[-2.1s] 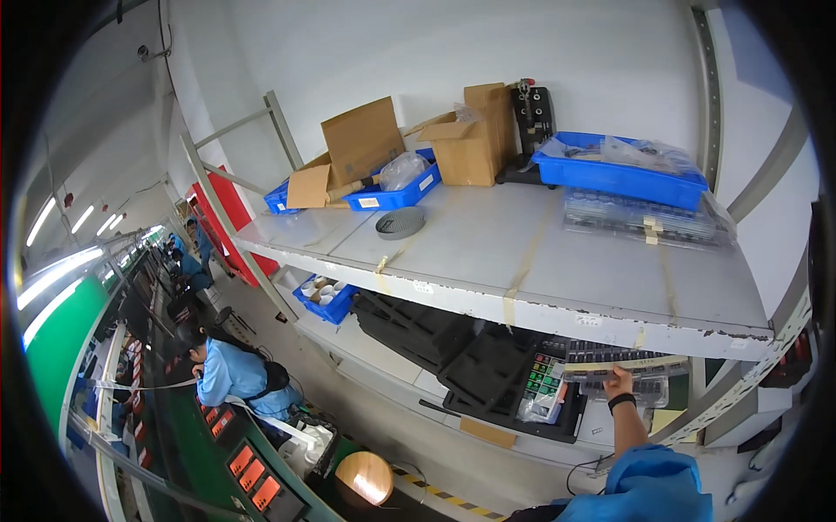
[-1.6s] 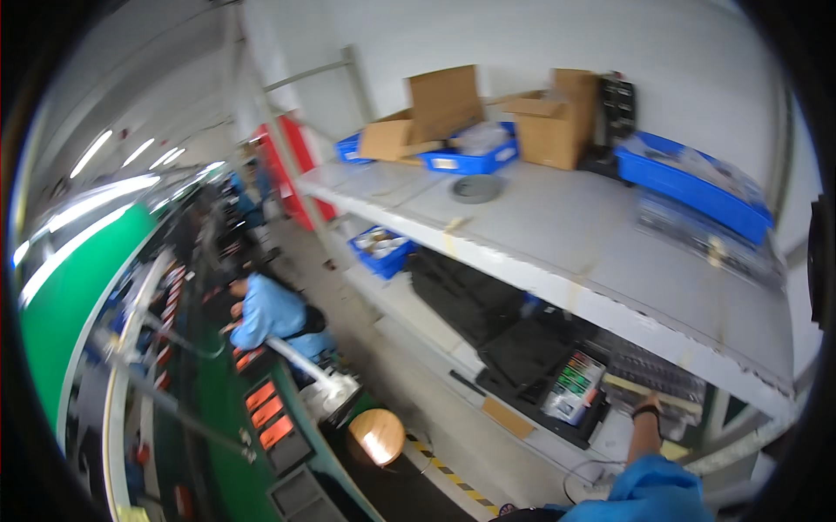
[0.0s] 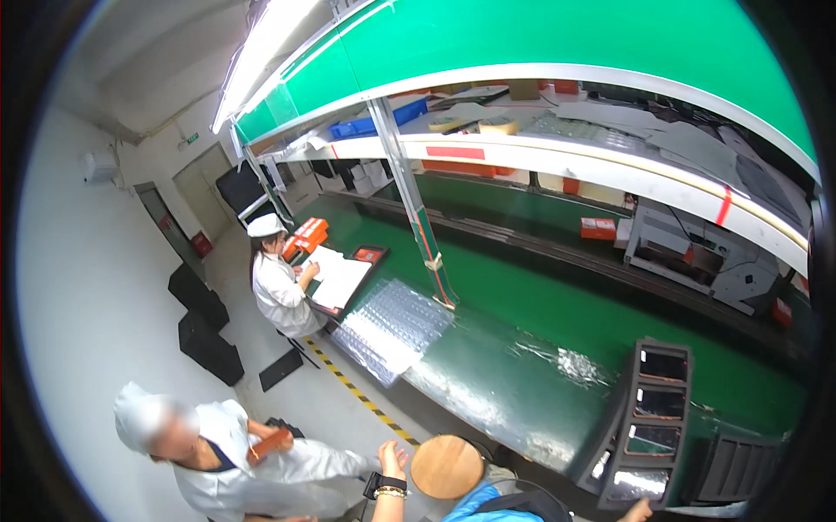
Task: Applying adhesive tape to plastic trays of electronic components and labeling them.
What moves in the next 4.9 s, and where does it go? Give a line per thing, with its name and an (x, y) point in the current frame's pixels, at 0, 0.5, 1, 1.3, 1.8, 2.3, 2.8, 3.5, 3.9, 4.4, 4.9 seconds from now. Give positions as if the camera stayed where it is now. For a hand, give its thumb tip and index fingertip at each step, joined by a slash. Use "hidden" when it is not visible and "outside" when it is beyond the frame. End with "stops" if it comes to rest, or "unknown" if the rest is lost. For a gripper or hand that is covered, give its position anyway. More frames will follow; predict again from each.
clear plastic compartment tray: (392, 329) (392, 329) (415, 315) (456, 316) (587, 372) (614, 331) (544, 388) (538, 383) (546, 370) stops
left hand: (396, 443)/(391, 441) (381, 391)/(366, 399) (375, 390)/(379, 391) (412, 382)/(413, 378) (506, 360)/(509, 350) (508, 346)/(511, 337) (480, 342)/(479, 334) (473, 339)/(476, 338) (473, 336)/(477, 329) (482, 350)/(486, 340) (493, 379)/(490, 375)
right hand: (649, 499)/(656, 504) (666, 454)/(672, 446) (612, 431)/(609, 426) (543, 413)/(536, 413) (605, 388)/(578, 378) (599, 379)/(610, 367) (566, 404)/(576, 399) (592, 418)/(600, 404) (605, 412)/(614, 397) (613, 401)/(611, 398) (612, 396)/(617, 397)

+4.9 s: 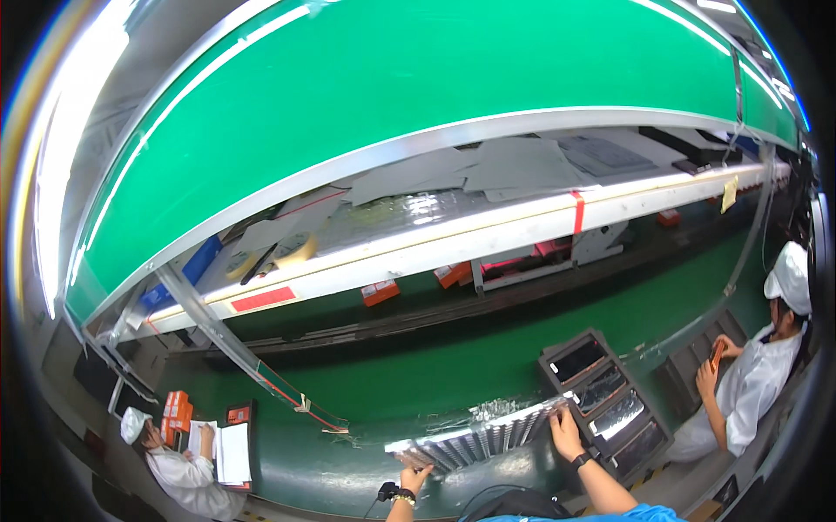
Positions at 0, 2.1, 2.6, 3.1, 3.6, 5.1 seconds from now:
clear plastic compartment tray: (481, 435) (462, 449) (435, 365) hidden hidden hidden
left hand: (431, 468)/(426, 466) (413, 509)/(408, 502) (391, 396)/(385, 394) (386, 388)/(386, 387) (433, 468)/(418, 459) outside
right hand: (553, 416)/(557, 412) (525, 475)/(527, 474) (489, 370)/(492, 362) (491, 378)/(496, 367) (464, 467)/(462, 468) outside

